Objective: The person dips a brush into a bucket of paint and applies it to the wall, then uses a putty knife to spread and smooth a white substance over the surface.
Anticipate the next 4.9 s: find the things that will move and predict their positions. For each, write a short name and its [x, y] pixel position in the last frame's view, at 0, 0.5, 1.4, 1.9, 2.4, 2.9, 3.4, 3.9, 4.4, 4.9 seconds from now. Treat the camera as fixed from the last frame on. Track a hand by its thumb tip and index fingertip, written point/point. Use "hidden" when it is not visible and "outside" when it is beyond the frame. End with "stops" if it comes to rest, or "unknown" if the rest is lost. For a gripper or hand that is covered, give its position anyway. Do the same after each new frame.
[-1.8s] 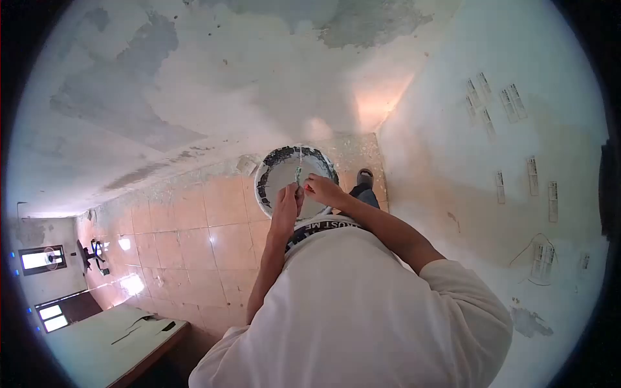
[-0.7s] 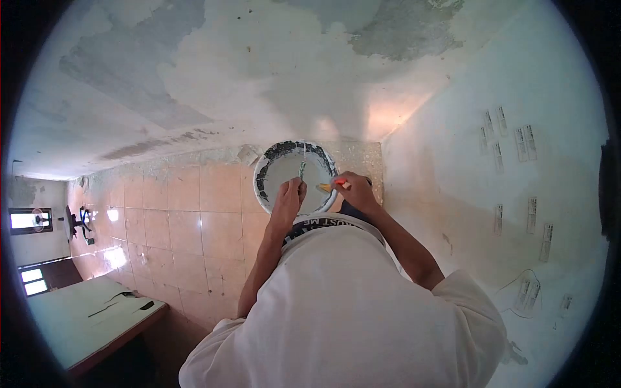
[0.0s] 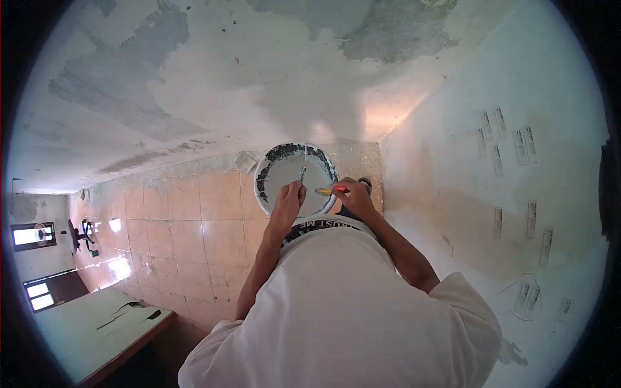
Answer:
paintbrush with yellow and red handle: [329, 191] [330, 187] [339, 173] [353, 146] outside [377, 22] outside [367, 35] [352, 70] [360, 57]
right hand: [336, 192]/[334, 188] [338, 187]/[336, 182] [366, 166]/[354, 170] [375, 148]/[363, 152] outside [381, 37]/[378, 23] outside [375, 45]/[369, 36] [358, 77]/[352, 70] [363, 69]/[357, 60]

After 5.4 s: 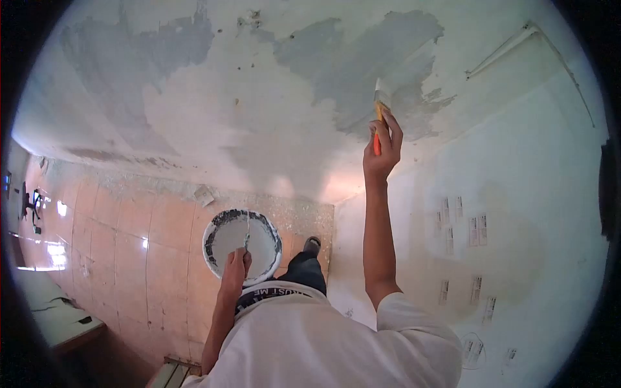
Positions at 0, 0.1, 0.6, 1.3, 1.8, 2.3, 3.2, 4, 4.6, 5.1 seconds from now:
paint bucket: [243, 247] [241, 246] [242, 238] [217, 228] [213, 231] [217, 228] [198, 251] [202, 249] [204, 252] [202, 264]
paintbrush with yellow and red handle: [379, 113] [359, 121] [341, 158] [318, 181] [319, 189] [346, 178] [378, 131] [350, 142] [404, 107] [505, 72]
left hand: [242, 248]/[245, 263] [240, 245]/[244, 261] [231, 230]/[231, 243] [203, 226]/[205, 236] [219, 228]/[211, 231] [210, 232]/[204, 236] [173, 248]/[179, 266] [173, 247]/[180, 265] [173, 243]/[179, 264] [168, 248]/[173, 269]
right hand: [371, 129]/[372, 120] [357, 137]/[356, 130] [341, 167]/[339, 162] [320, 187]/[320, 184] [322, 194]/[322, 190] [346, 189]/[347, 178] [373, 140]/[372, 133] [348, 155]/[342, 146] [400, 124]/[397, 116] [495, 90]/[502, 77]

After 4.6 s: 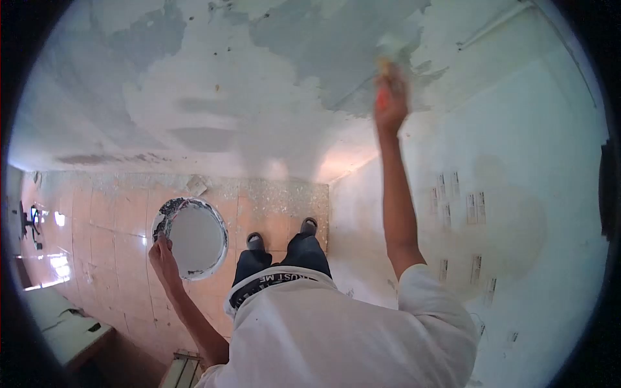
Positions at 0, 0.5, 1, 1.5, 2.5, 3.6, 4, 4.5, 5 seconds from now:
paint bucket: [190, 238] [187, 249] [185, 249] [206, 258] [331, 242] [311, 273] [309, 275] [305, 279] [283, 282]
paintbrush with yellow and red handle: [384, 68] [485, 18] [460, 1] [483, 30] [319, 226] [319, 244] [311, 244] [331, 260] [312, 260]
left hand: [159, 232]/[166, 252] [152, 236]/[159, 258] [160, 235]/[166, 252] [180, 245]/[184, 257] [314, 226]/[316, 241] [305, 257]/[308, 267] [301, 260]/[304, 269] [297, 258]/[299, 264] [270, 264]/[275, 268]
right hand: [382, 86]/[378, 77] [478, 37]/[483, 23] [453, 24]/[460, 3] [453, 47]/[470, 31] [315, 228]/[321, 225] [318, 242]/[321, 240] [307, 247]/[311, 242] [330, 258]/[329, 253] [318, 252]/[317, 249]

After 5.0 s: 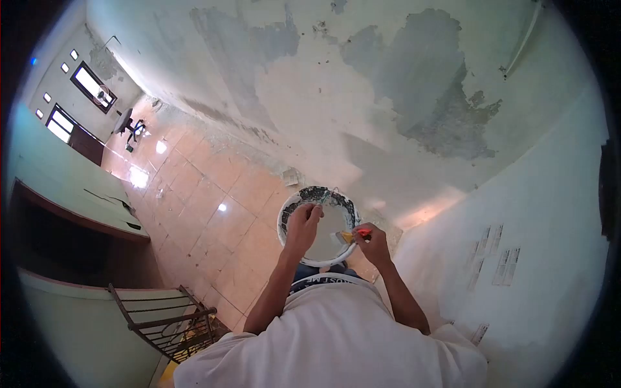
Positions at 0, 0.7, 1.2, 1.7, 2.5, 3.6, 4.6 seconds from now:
paint bucket: [318, 226] [317, 219] [331, 211] [336, 206] [331, 176] [324, 178] [326, 180]
paintbrush with yellow and red handle: [348, 237] [344, 225] [354, 226] [366, 226] [347, 203] [464, 101] [409, 154]
left hand: [318, 205]/[319, 215] [312, 197]/[316, 209] [328, 188]/[329, 202] [334, 180]/[333, 194] [341, 162]/[338, 171] [320, 159]/[317, 169] [318, 164]/[317, 172]
right hand: [355, 232]/[356, 231] [351, 223]/[352, 221] [362, 225]/[362, 222] [379, 236]/[379, 236] [357, 214]/[354, 205] [455, 121]/[467, 108] [403, 160]/[414, 153]

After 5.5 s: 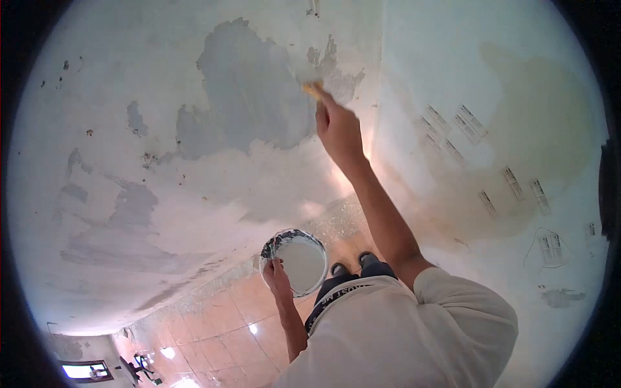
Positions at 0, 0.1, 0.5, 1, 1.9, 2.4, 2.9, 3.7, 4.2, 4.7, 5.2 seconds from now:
paint bucket: [293, 262] [293, 263] [296, 268] [305, 271] [306, 271] [305, 271] [302, 266] [304, 289] stops
paintbrush with yellow and red handle: [312, 89] [310, 73] [321, 133] [324, 153] [317, 146] [315, 98] [300, 66] [342, 58] [339, 148] [321, 82] [329, 148]
left hand: [276, 259]/[283, 264] [277, 259]/[284, 265] [278, 265]/[284, 269] [285, 269]/[293, 274] [288, 278]/[296, 282] [286, 277]/[294, 281] [284, 270]/[291, 273] [285, 289]/[293, 291] [287, 292]/[294, 293] stops
right hand: [320, 107]/[316, 86] [317, 92]/[313, 71] [324, 145]/[324, 135] [325, 164]/[323, 151] [319, 149]/[318, 146] [321, 111]/[318, 98] [308, 86]/[302, 66] [348, 79]/[346, 60] [341, 149]/[340, 145] [332, 101]/[327, 86] [333, 151]/[329, 145]

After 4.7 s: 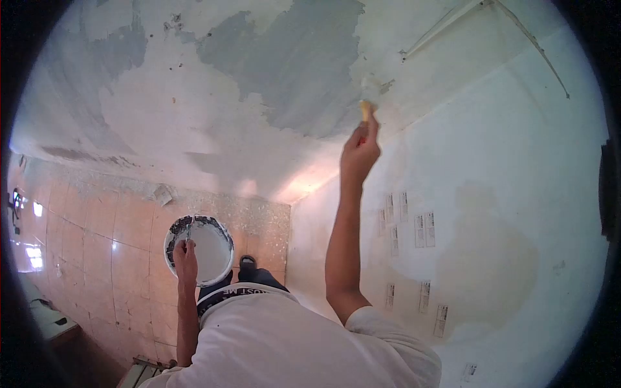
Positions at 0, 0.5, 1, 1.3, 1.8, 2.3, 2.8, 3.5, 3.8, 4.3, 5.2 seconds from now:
paint bucket: [199, 250] [198, 247] [196, 242] [200, 241] [202, 247] [215, 252] [228, 260] [236, 263] [239, 256] [241, 248] [238, 253]
paintbrush with yellow and red handle: [366, 109] [309, 154] [317, 143] [381, 110] [318, 161] [394, 107] [339, 156] [329, 182] [300, 226] [236, 238] [263, 241]
left hand: [189, 241]/[192, 247] [190, 240]/[193, 245] [186, 233]/[190, 239] [188, 233]/[192, 239] [191, 237]/[195, 244] [196, 239]/[198, 244] [208, 245]/[210, 251] [218, 250]/[221, 256] [219, 245]/[223, 254] [222, 232]/[230, 243] [222, 230]/[234, 244]
right hand: [360, 127]/[365, 114] [310, 158]/[310, 152] [319, 150]/[322, 141] [373, 129]/[382, 115] [317, 167]/[319, 160] [383, 129]/[393, 114] [336, 164]/[336, 160] [328, 189]/[331, 185] [307, 225]/[303, 222] [235, 241]/[238, 238] [279, 228]/[274, 233]

